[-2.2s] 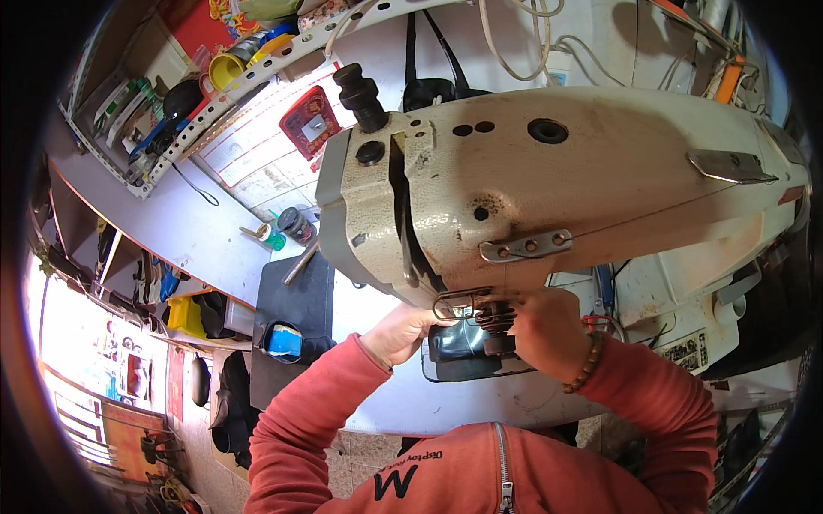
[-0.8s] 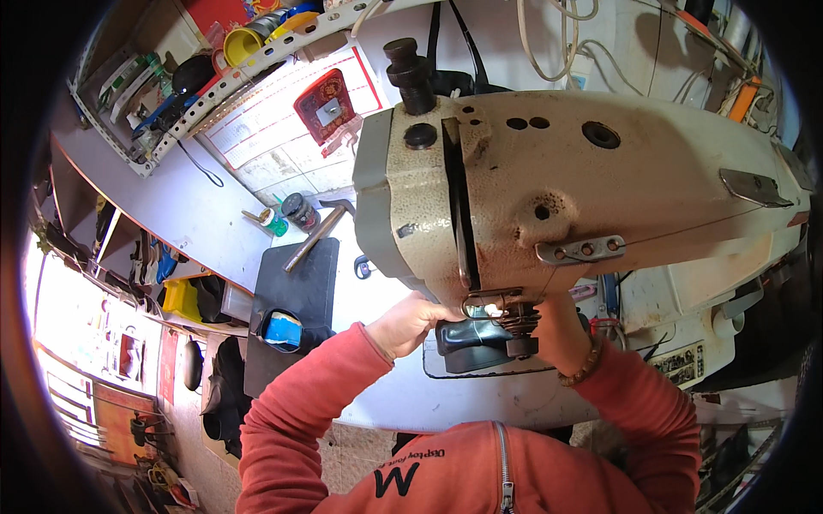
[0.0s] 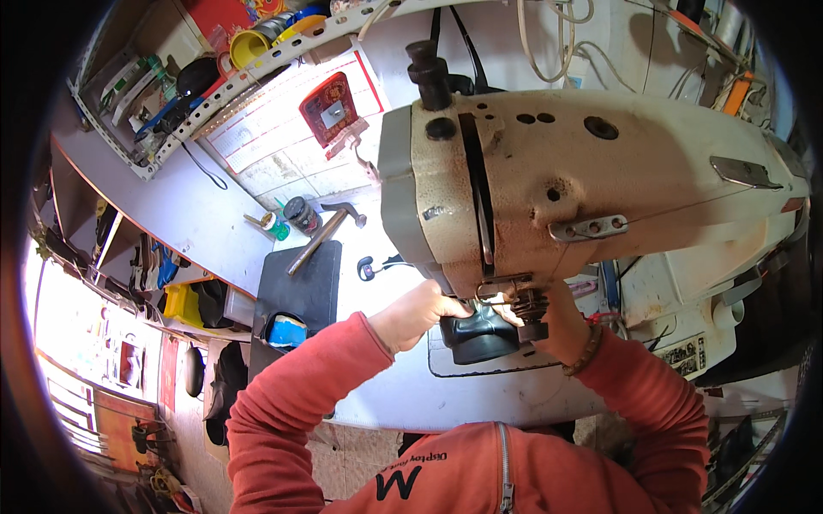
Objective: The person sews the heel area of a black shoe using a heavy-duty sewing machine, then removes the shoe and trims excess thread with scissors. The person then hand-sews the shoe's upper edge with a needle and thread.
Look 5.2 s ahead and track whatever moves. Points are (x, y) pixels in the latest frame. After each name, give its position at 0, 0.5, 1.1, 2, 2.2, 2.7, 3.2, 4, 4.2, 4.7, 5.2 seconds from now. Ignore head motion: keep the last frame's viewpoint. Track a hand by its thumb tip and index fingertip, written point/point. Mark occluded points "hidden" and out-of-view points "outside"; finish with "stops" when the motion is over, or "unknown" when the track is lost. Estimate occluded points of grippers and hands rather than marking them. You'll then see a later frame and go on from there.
left hand: (468, 308)/(481, 300) (470, 312)/(483, 303) (471, 314)/(482, 302) (466, 306)/(478, 281) (463, 304)/(475, 285) (466, 312)/(478, 285) (464, 321)/(458, 290) (467, 290)/(474, 279) (470, 286)/(480, 272) (471, 278)/(478, 264) (469, 280)/(477, 263)
right hand: (496, 310)/(512, 307) (511, 310)/(518, 305) (512, 309)/(497, 287) (506, 304)/(511, 299) (501, 301)/(506, 291) (504, 303)/(503, 292) (509, 298)/(509, 286) (484, 366)/(494, 338) (488, 359)/(494, 340) (484, 353)/(505, 335) (480, 351)/(482, 329)

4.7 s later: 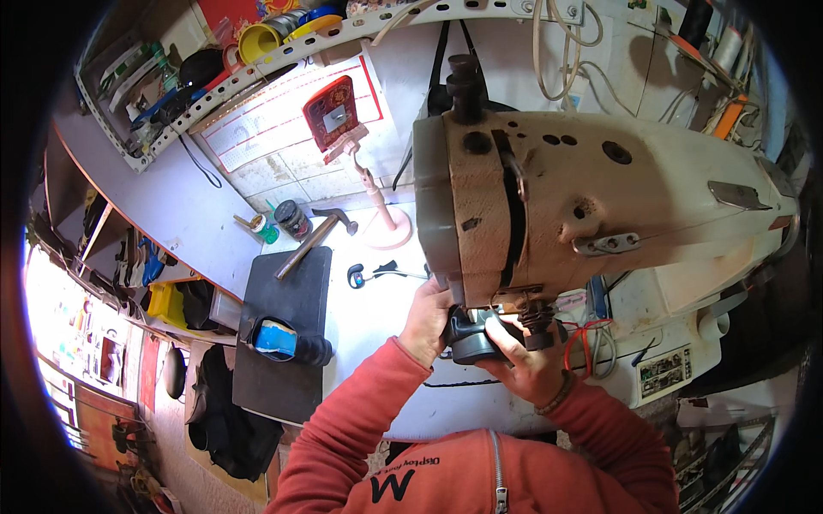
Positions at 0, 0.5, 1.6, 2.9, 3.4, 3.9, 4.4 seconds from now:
black shoe with round buckle: (472, 338) (464, 338) (468, 340) (461, 336) (460, 336) (489, 341) (490, 339)
left hand: (466, 289)/(473, 275) (464, 290)/(471, 274) (465, 296)/(472, 282) (469, 280)/(474, 266) (472, 270)/(474, 263) (469, 274)/(474, 264) (464, 289)/(470, 267)
right hand: (478, 363)/(499, 345) (473, 360)/(477, 339) (473, 365)/(488, 352) (473, 359)/(480, 335) (469, 360)/(476, 334) (703, 301)/(731, 283) (679, 315)/(708, 299)

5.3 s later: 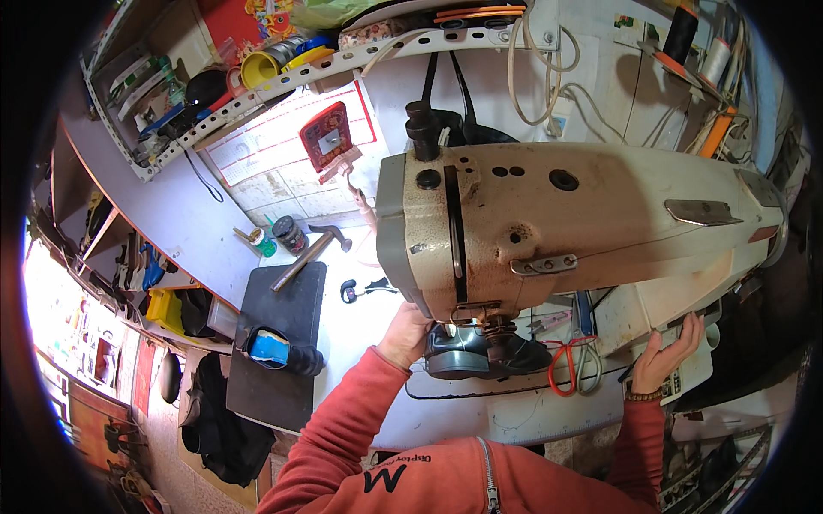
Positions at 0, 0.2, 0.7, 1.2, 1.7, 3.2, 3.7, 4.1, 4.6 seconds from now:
black shoe with round buckle: (472, 352) (472, 350) (478, 352) (473, 355) (379, 403) (390, 356) stops
small thread snips: hidden hidden hidden hidden (505, 363) (471, 397) (469, 387) (467, 389) (445, 392)
left hand: (442, 306)/(449, 291) (444, 306)/(452, 297) (446, 295)/(453, 301) (444, 313)/(447, 318) (357, 361)/(360, 358) (442, 385)/(464, 371) unknown
right hand: (659, 329)/(692, 314) (669, 328)/(701, 309) (782, 194)/(777, 184) (784, 212)/(784, 198) (790, 196)/(795, 187) (483, 401)/(482, 397) (458, 392)/(465, 387) (461, 392)/(464, 391) (479, 391)/(490, 382)

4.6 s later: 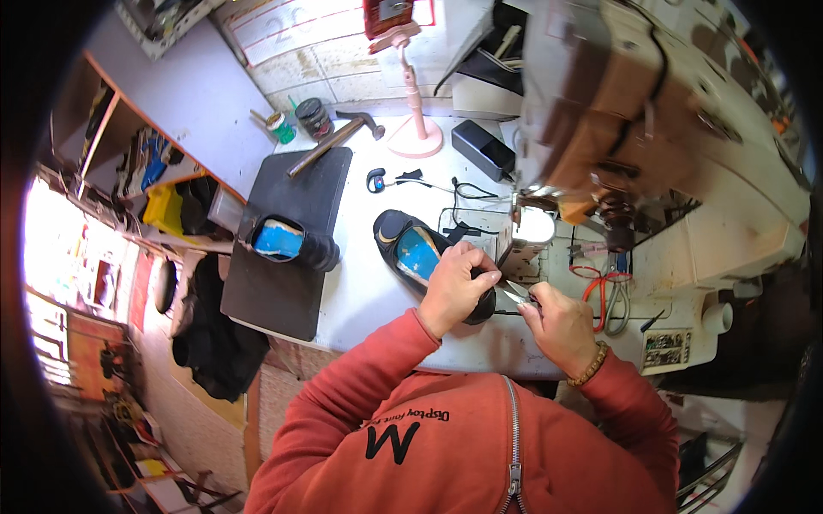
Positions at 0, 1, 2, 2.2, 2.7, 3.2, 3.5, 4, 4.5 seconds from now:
black shoe with round buckle: (422, 257) (424, 249) (426, 252) (430, 249) (432, 251) (448, 252) (445, 257) (421, 274) (425, 267)
small thread snips: (517, 294) (435, 278) (449, 283) (450, 284) (458, 291) (460, 301) (468, 305) (489, 304) hidden
left hand: (493, 276)/(486, 273) (474, 328)/(478, 323) (473, 330)/(477, 319) (474, 333)/(479, 324) (475, 337)/(479, 330) (478, 346)/(476, 344) (477, 349)/(477, 345) (459, 340)/(459, 328) (477, 313)/(467, 304)
right hand: (519, 307)/(533, 298) (508, 307)/(518, 293) (509, 314)/(520, 305) (512, 316)/(522, 306) (508, 324)/(526, 318) (509, 331)/(520, 321) (513, 335)/(527, 328) (511, 330)/(516, 326) (467, 349)/(490, 288)

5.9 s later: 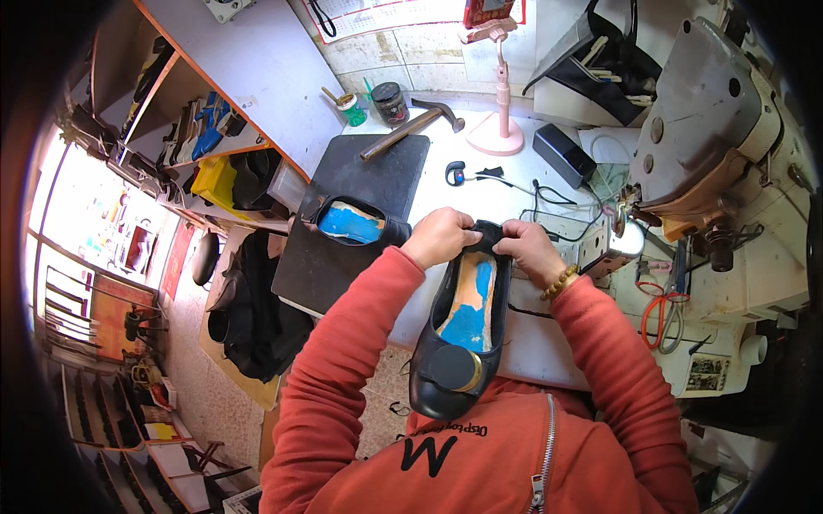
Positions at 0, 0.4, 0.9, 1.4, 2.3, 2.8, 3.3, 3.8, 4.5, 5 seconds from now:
black shoe with round buckle: (463, 324) (482, 342) (479, 345) (475, 357) (472, 358) (472, 358) (471, 357) (484, 357) (450, 346) (466, 341)
left hand: (473, 235)/(465, 236) (469, 273)/(465, 278) (472, 269)/(480, 258) (470, 268)/(476, 265) (468, 273)/(475, 263) (472, 271)/(473, 265) (472, 267)/(471, 262) (471, 270)/(476, 252) (451, 279)/(460, 259) (457, 276)/(461, 259)
right hand: (494, 248)/(491, 247) (491, 273)/(489, 276) (488, 272)/(483, 275) (488, 271)/(482, 273) (488, 263)/(485, 273) (486, 264)/(481, 275) (485, 273)/(485, 270) (485, 275)/(486, 272) (484, 273)/(483, 268) (485, 271)/(487, 265)

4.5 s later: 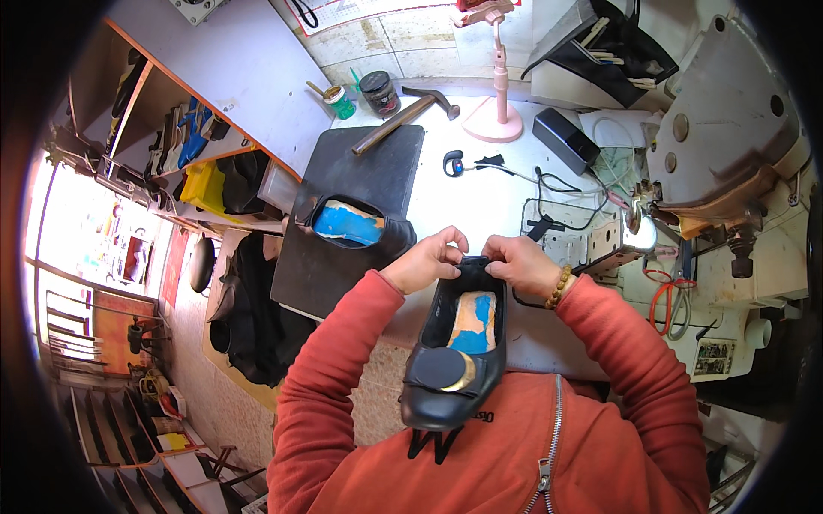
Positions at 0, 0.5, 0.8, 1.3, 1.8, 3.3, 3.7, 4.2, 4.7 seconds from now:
black shoe with round buckle: (459, 344) (475, 339) (469, 356) (480, 350) (458, 355) (501, 345) (497, 344) (449, 324) (420, 334)
left hand: (455, 276)/(464, 254) (462, 272)/(465, 254) (476, 271)/(472, 258) (475, 265)/(474, 254) (474, 266)/(475, 259) (476, 266)/(469, 261) (479, 266)/(473, 254) (457, 277)/(452, 272) (465, 276)/(468, 270)

